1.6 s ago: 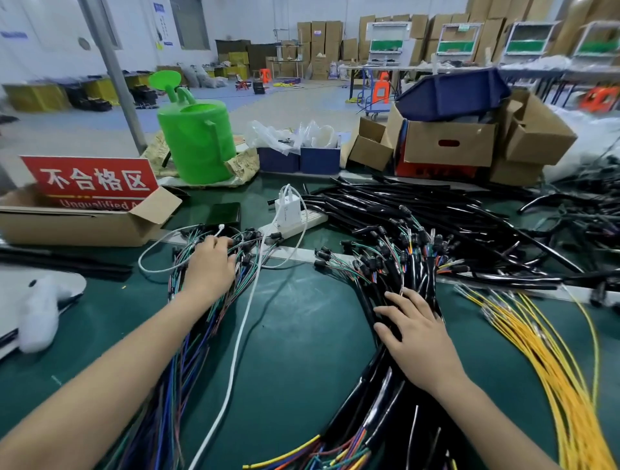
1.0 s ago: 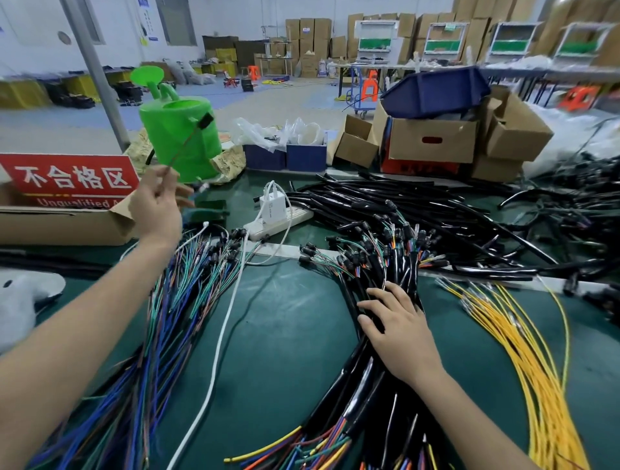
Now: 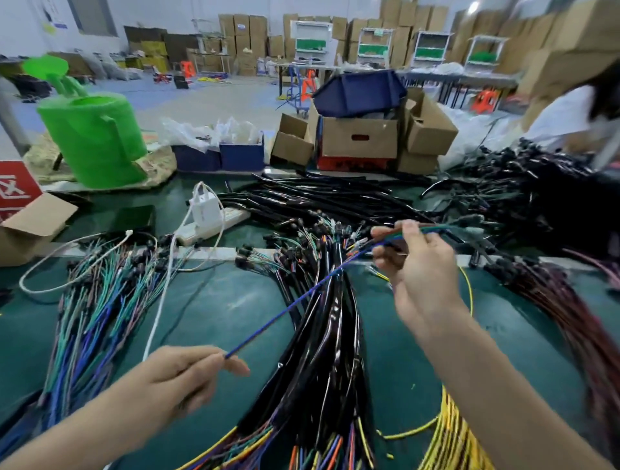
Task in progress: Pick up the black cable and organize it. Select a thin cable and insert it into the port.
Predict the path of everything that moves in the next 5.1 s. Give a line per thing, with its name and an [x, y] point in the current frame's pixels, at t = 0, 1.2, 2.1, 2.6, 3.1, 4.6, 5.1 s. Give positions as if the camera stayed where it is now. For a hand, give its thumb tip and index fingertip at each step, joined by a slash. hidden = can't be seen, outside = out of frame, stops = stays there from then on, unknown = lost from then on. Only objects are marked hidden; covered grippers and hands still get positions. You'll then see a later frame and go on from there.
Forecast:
blue and green wire set with connectors: [325, 281] [354, 269] [355, 276] [356, 268] stops
thin yellow wire: [470, 291] [481, 301] [392, 236] [352, 263] [355, 259] [346, 266] [345, 268]
dark red and black wire: hidden hidden hidden hidden hidden outside [383, 254]
left hand: [222, 349]/[251, 367] [338, 316]/[359, 325] [338, 318]/[362, 322] [335, 317]/[345, 325] [333, 316]/[343, 324] [336, 322]/[347, 322] [342, 325]/[354, 325]
right hand: [405, 220]/[395, 225] [486, 257]/[489, 277] [409, 202]/[405, 209] [427, 280]/[433, 291] [501, 361]/[506, 364] outside [379, 230]/[377, 238]

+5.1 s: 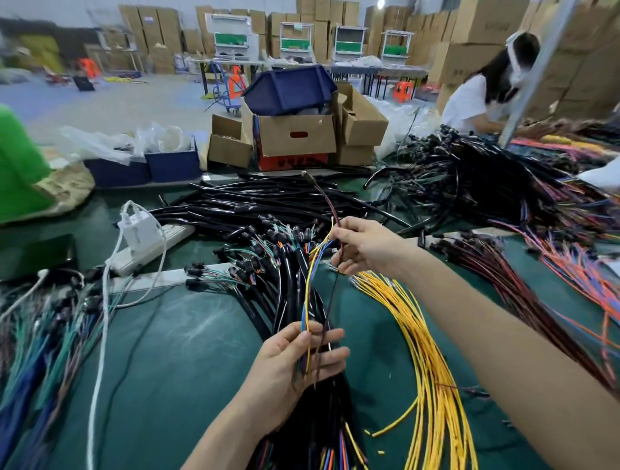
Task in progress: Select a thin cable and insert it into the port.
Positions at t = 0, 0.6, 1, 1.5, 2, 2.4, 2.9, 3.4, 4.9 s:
blue and green wire set with connectors: [314, 269] [321, 281] [320, 280] [322, 275] [321, 277] [323, 280] [323, 294] [329, 286] [380, 307]
thin yellow wire: [309, 276] [320, 274] [315, 275] [316, 274] [315, 276] [318, 279] [319, 291] [324, 276] hidden
dark red and black wire: [341, 252] [335, 231] [325, 282] [327, 278] [328, 278] [330, 277] [329, 287] [333, 281] [454, 300]
orange and blue wire: hidden hidden hidden hidden outside [440, 247] [347, 246] [347, 258] [427, 284]
left hand: [313, 333]/[325, 330] [317, 342]/[334, 332] [307, 341]/[316, 335] [309, 344]/[332, 327] [316, 337]/[318, 327] [318, 341]/[327, 340] [319, 342]/[336, 334] [321, 343]/[339, 338] [352, 256]/[344, 247]
right hand: [334, 229]/[333, 238] [336, 216]/[331, 221] [460, 247]/[449, 248] [577, 334]/[575, 328] outside [429, 202]/[403, 229] [335, 250]/[318, 263] [341, 266]/[346, 265] [363, 300]/[364, 296]

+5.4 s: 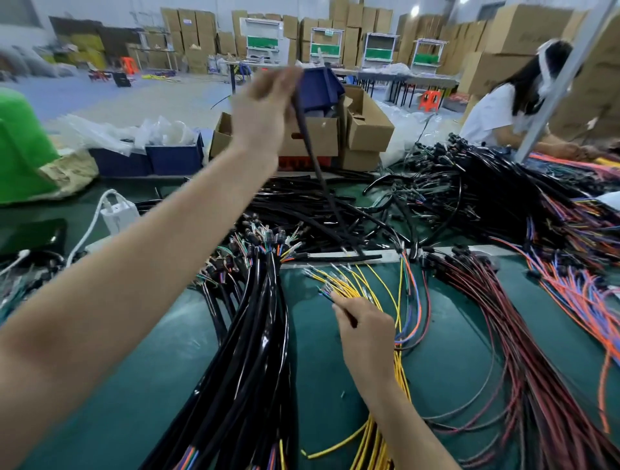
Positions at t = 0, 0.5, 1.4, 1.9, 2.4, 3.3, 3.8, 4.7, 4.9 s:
blue and green wire set with connectors: [349, 314] [342, 315] [348, 326] [340, 323] [340, 321] [345, 320] [347, 320] [329, 326] [329, 327]
dark red and black wire: [427, 315] [414, 306] [414, 313] [414, 312] [412, 306] [417, 309] stops
orange and blue wire: [417, 300] [401, 299] [399, 301] [400, 300] [395, 295] [401, 300] stops
black cable sleeve: [320, 174] [184, 292] [172, 372] [170, 379] [257, 343] [265, 330] [284, 309] [282, 308] [277, 310]
left hand: [306, 80]/[304, 86] [284, 297]/[278, 280] [303, 320]/[307, 311] [305, 305]/[312, 307] [297, 303]/[306, 309] [300, 313]/[311, 295] [298, 316]/[299, 318] [308, 309]/[302, 317] [302, 306]/[299, 318]
right hand: [335, 306]/[331, 291] [322, 309]/[312, 303] [309, 319]/[304, 321] [306, 318]/[310, 318] [308, 319]/[309, 315] [313, 313]/[316, 319] [317, 315]/[313, 305] [303, 329]/[311, 325] [302, 330]/[311, 329]

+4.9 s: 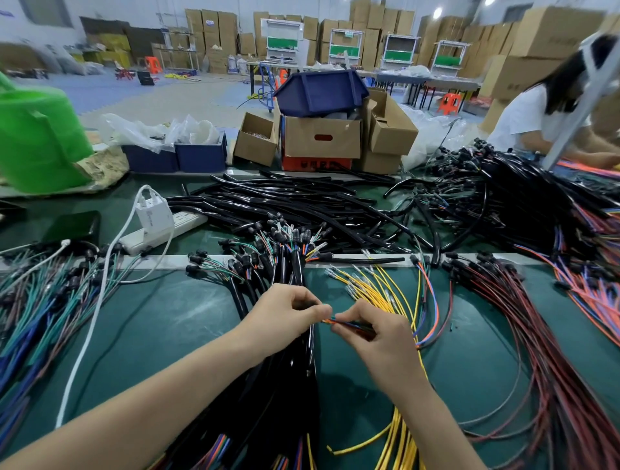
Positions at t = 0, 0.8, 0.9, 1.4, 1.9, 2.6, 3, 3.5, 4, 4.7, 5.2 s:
blue and green wire set with connectors: [356, 328] [371, 323] [371, 323] [372, 327] [361, 341] [370, 333] [368, 338] [370, 343] [410, 343] [389, 290] [399, 314]
black cable sleeve: [305, 308] [308, 318] [308, 318] [309, 320] [305, 335] [267, 373] [244, 377] [247, 376] [257, 370] [218, 355] [197, 365]
left hand: [330, 305]/[327, 317] [332, 328]/[344, 315] [332, 330]/[345, 318] [332, 333]/[344, 320] [328, 350]/[322, 353] [337, 323]/[334, 338] [337, 332]/[336, 357] [332, 344]/[336, 367] [349, 347]/[344, 369] [327, 303]/[322, 332] [314, 317]/[312, 336]
right hand: [329, 329]/[339, 328] [339, 322]/[336, 318] [339, 324]/[336, 316] [336, 326]/[340, 325] [330, 331]/[329, 336] [339, 326]/[338, 328] [337, 333]/[338, 336] [337, 340]/[338, 344] [343, 330]/[326, 316] [318, 273]/[319, 288] [304, 259]/[318, 283]

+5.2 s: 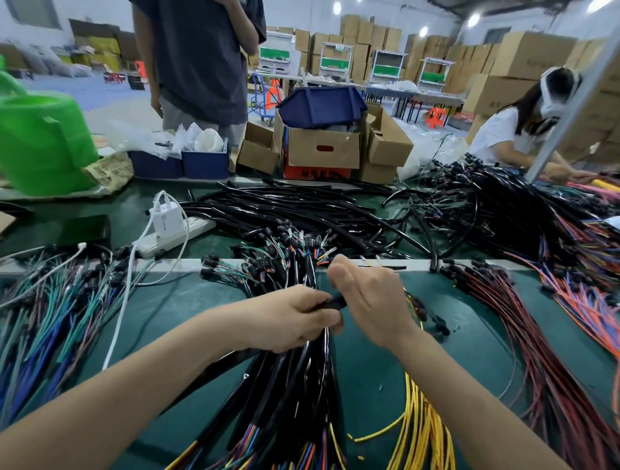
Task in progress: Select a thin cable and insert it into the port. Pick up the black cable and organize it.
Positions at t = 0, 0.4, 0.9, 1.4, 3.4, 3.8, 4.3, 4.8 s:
blue and green wire set with connectors: [417, 308] [340, 285] [407, 287] [351, 309] hidden hidden hidden hidden
black cable sleeve: [232, 357] [200, 352] [223, 360] [229, 346] hidden hidden [283, 333] [271, 342]
left hand: [337, 313]/[336, 330] [302, 307]/[293, 327] [329, 332]/[327, 343] [306, 318]/[305, 337] unknown
right hand: [333, 260]/[338, 282] [359, 260]/[377, 291] [291, 357]/[309, 293] [349, 315]/[361, 311] unknown

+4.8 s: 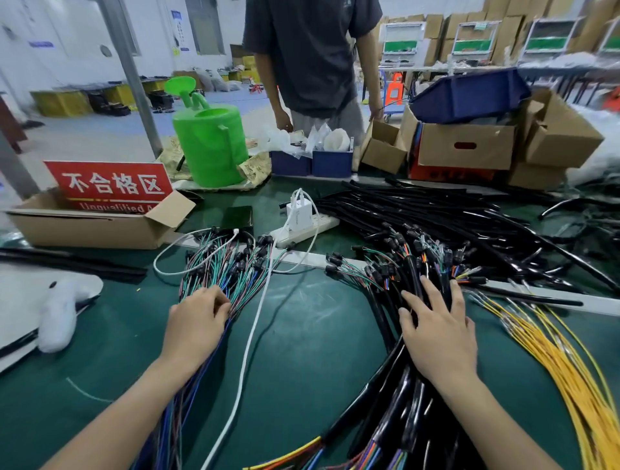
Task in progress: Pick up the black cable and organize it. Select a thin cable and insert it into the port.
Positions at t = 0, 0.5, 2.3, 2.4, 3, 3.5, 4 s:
blue and green wire set with connectors: hidden [224, 291] [338, 326] [334, 325] [400, 293] [466, 302] [462, 305]
left hand: [226, 303]/[226, 307] [245, 301]/[237, 292] [325, 310]/[352, 310] [318, 325]/[348, 308] unknown
right hand: [402, 306]/[401, 288] [404, 306]/[401, 290] [349, 289]/[330, 292] [358, 299]/[346, 296] [536, 186]/[543, 188] [583, 348]/[601, 356] [616, 405]/outside

